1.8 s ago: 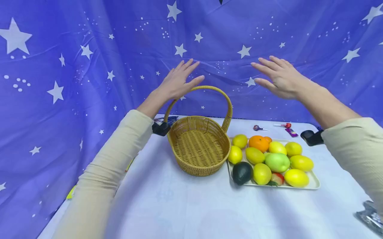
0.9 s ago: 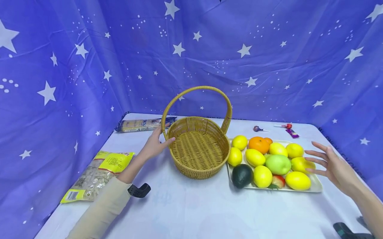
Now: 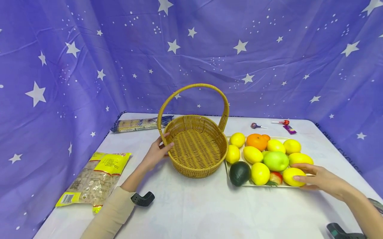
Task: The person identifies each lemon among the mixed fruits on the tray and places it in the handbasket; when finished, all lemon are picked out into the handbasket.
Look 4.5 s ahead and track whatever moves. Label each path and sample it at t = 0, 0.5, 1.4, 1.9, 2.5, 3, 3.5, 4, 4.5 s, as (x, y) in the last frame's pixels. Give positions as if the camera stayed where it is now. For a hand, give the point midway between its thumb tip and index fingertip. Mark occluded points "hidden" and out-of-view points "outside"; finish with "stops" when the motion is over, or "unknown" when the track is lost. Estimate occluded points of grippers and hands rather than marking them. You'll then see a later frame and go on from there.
yellow lemon: (294, 177) (299, 172) (215, 136) (188, 153) (184, 158) stops
right hand: (298, 175) (302, 169) (217, 134) (187, 153) (189, 152) (235, 142) (310, 132) (317, 149) (307, 161)

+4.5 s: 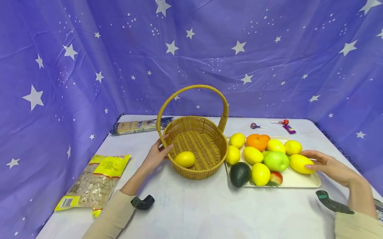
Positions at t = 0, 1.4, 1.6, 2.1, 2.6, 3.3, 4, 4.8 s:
yellow lemon: (302, 164) (264, 130) (237, 141) (199, 155) (191, 163) (183, 160) stops
right hand: (308, 161) (274, 128) (248, 137) (206, 151) (192, 161) (186, 155) (233, 126) (307, 139)

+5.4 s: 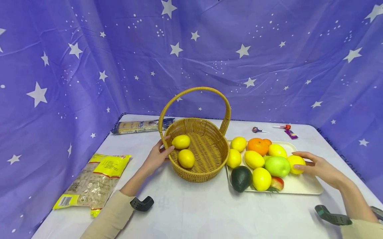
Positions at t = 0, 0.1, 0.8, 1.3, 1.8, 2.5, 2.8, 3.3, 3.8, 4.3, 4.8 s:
yellow lemon: (296, 165) (296, 165) (288, 142) (233, 145) (200, 159) (185, 159) (182, 159) stops
right hand: (299, 161) (299, 162) (293, 141) (237, 142) (200, 158) (182, 159) (183, 157) (206, 143) (254, 132) (292, 139) (283, 149)

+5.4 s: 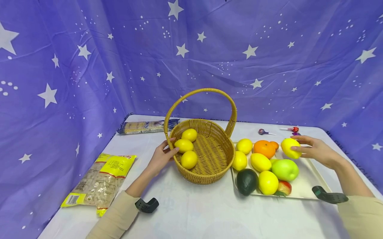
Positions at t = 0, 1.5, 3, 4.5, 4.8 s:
yellow lemon: (291, 148) (198, 165) (194, 167) stops
yellow lemon: (261, 162) (261, 162) (261, 162) (259, 154) (251, 143)
right hand: (297, 145) (196, 164) (249, 146) (260, 154) (254, 142)

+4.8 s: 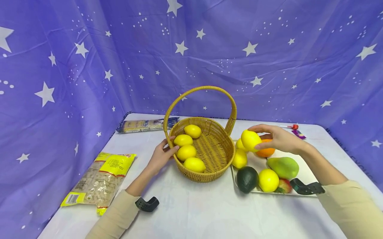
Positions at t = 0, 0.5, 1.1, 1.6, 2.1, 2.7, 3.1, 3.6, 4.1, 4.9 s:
yellow lemon: (251, 141) (222, 149) (212, 164) stops
yellow lemon: (268, 180) (268, 180) (268, 180) (268, 180) (268, 180) (268, 180) (273, 183) (273, 181) (258, 159) (214, 142)
right hand: (254, 140) (224, 148) (213, 165) (215, 162) (239, 151) (265, 172) (270, 183) (274, 182) (260, 157) (216, 141)

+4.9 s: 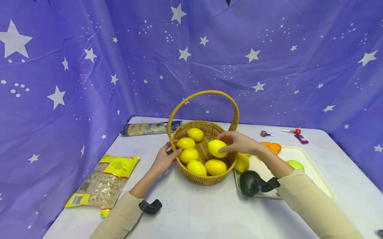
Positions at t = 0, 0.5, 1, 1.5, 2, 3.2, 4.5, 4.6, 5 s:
yellow lemon: (217, 148) (207, 153) stops
yellow lemon: (242, 163) (242, 163) (242, 163) (242, 163) (242, 163) (250, 147) (204, 137) (203, 137) (202, 141)
right hand: (219, 147) (208, 153) (210, 151) (233, 138) (252, 149) (252, 143) (203, 133) (202, 134) (202, 141)

